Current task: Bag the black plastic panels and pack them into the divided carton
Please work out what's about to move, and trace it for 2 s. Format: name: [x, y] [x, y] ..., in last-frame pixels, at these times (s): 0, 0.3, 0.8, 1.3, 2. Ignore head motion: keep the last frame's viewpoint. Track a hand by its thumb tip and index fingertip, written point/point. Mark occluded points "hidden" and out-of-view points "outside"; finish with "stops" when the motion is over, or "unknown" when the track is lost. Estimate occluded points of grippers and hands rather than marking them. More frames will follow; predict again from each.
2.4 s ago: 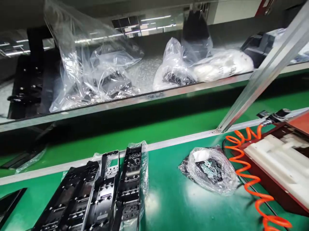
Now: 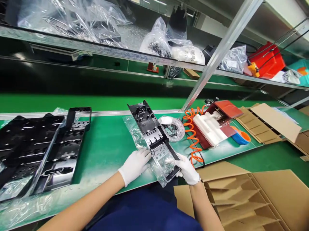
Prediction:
long black plastic panel: [154, 138] [163, 143] [164, 150] [154, 159] [157, 158]
clear empty plastic bag: [143, 145] [141, 147] [109, 131] stops
left hand: [147, 163]/[150, 159] [139, 159]/[141, 162] [119, 130]/[123, 123] [105, 148]/[116, 137] [111, 143]/[117, 136]
right hand: [171, 160]/[168, 160] [183, 166]/[179, 169] [196, 162]/[192, 168] [200, 161]/[193, 159] [199, 160]/[193, 160]

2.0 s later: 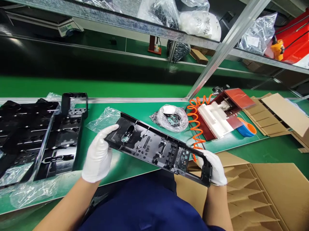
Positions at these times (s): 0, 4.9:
long black plastic panel: [158, 149] [135, 144]
left hand: [108, 133]/[115, 126] [113, 121]/[129, 113]
right hand: [202, 153]/[196, 152] [131, 108]/[136, 111]

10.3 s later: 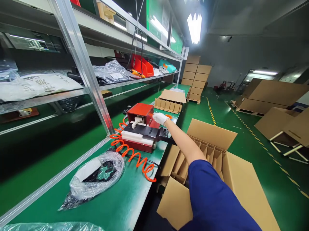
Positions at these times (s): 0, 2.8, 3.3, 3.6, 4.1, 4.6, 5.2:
long black plastic panel: [146, 132] hidden [172, 139] [139, 181] outside outside outside

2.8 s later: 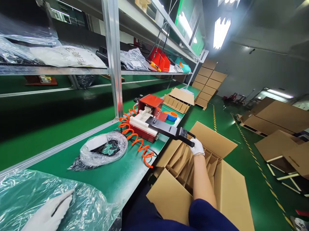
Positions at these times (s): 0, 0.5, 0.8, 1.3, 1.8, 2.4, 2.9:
long black plastic panel: hidden [176, 134] [145, 160] outside outside [16, 143] outside

